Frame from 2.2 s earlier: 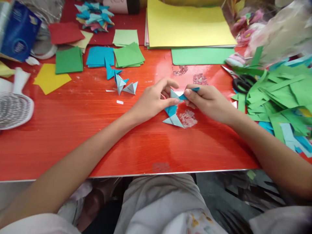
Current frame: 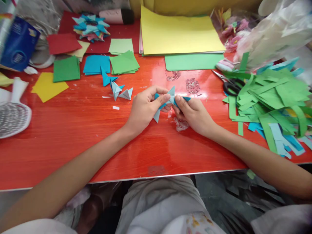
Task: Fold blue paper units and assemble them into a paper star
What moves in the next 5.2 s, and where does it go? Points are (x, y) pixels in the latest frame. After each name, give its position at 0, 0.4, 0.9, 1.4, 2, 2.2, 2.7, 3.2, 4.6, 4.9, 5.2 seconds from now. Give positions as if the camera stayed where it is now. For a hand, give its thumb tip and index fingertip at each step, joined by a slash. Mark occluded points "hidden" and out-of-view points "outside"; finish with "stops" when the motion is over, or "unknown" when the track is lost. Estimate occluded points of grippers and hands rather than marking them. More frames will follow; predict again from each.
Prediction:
partly assembled blue paper star: (163, 103) (162, 102) (159, 107) (155, 96) (170, 145) (165, 139) (160, 127) (158, 115) (176, 100) (173, 99) (172, 100)
bright blue folded paper unit: (182, 99) (180, 97) (179, 98) (161, 74) (196, 136) (190, 134) (182, 114) (172, 95) hidden hidden hidden
pale blue folded paper unit: (127, 94) (127, 94) (127, 94) (127, 94) (127, 94) (127, 94) (138, 83) (179, 88) (193, 98) (193, 96) (194, 100)
left hand: (173, 94)/(170, 96) (169, 93)/(170, 93) (173, 99)/(170, 103) (156, 80)/(159, 87) (196, 142)/(201, 128) (188, 138)/(196, 127) (180, 118)/(183, 111) (172, 101)/(173, 96) (174, 103)/(179, 100) (173, 103)/(176, 99) (172, 104)/(176, 99)
right hand: (178, 95)/(181, 114) (175, 95)/(176, 112) (172, 100)/(176, 115) (187, 80)/(175, 93) (154, 105)/(153, 97) (126, 103)/(125, 92) (134, 75)/(138, 77) (182, 91)/(180, 85) (192, 101)/(185, 97) (194, 99)/(189, 96) (194, 102)/(189, 99)

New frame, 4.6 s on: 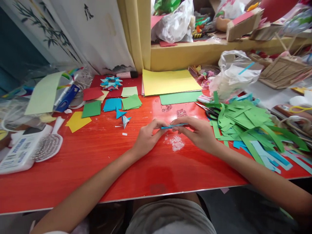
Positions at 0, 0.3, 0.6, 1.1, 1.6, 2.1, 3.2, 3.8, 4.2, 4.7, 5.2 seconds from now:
left hand: (166, 129)/(169, 127) (165, 129)/(167, 127) (165, 130)/(167, 127) (165, 131)/(168, 127) (165, 131)/(168, 128) (166, 131)/(168, 128) (166, 131)/(168, 128) (165, 130)/(169, 126) (166, 131)/(170, 129) (166, 132)/(171, 131) (163, 128)/(168, 116)
right hand: (177, 128)/(172, 126) (178, 127)/(174, 125) (178, 128)/(174, 127) (178, 127)/(174, 125) (179, 129)/(173, 127) (179, 129)/(173, 128) (179, 131)/(171, 128) (180, 123)/(172, 123) (178, 126)/(170, 125) (177, 128)/(170, 130) (180, 119)/(175, 121)

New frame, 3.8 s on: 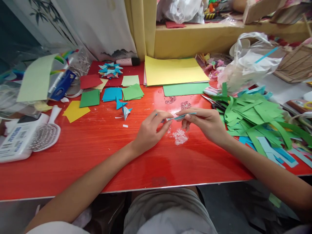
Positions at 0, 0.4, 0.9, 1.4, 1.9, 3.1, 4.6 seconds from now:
pale blue folded paper unit: (184, 116) (183, 118) (182, 122) (187, 112) (186, 116) (186, 117) (181, 121)
left hand: (170, 123)/(174, 119) (171, 124)/(176, 122) (170, 125)/(176, 125) (167, 121)/(173, 108) (169, 121)/(174, 110) (170, 123)/(175, 113) (172, 127)/(180, 117)
right hand: (187, 116)/(178, 116) (185, 118)/(176, 117) (183, 121)/(175, 123) (188, 112)/(182, 113) (186, 118)/(180, 116) (185, 120)/(179, 116) (183, 120)/(179, 122)

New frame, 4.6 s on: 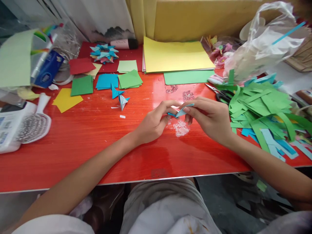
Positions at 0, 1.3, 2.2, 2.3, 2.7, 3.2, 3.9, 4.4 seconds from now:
partly assembled blue paper star: (172, 114) (169, 116) (168, 115) (168, 116) (168, 117) (170, 113) (168, 108) (170, 107)
pale blue folded paper unit: (184, 110) (183, 114) (184, 111) (184, 112) (183, 119) (185, 116) (185, 107) (187, 108)
left hand: (174, 117)/(183, 106) (173, 120)/(179, 110) (174, 119)/(179, 110) (173, 120)/(179, 110) (173, 120)/(179, 111) (173, 117)/(179, 107) (172, 111)/(175, 108) (174, 108)/(176, 104)
right hand: (186, 109)/(181, 112) (182, 118)/(176, 117) (180, 117)/(178, 119) (180, 118)/(177, 117) (184, 120)/(174, 118) (185, 116)/(176, 113) (180, 111)/(177, 113) (179, 112)/(178, 120)

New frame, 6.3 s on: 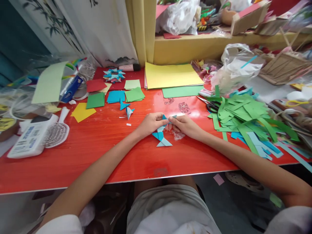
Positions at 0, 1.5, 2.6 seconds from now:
partly assembled blue paper star: (160, 133) (165, 136) (163, 123)
pale blue folded paper unit: (173, 118) (177, 122) (166, 107)
bright blue folded paper unit: (123, 105) hidden (175, 109)
left hand: (172, 121)/(169, 125) (175, 124)/(172, 126) (166, 111)/(164, 105)

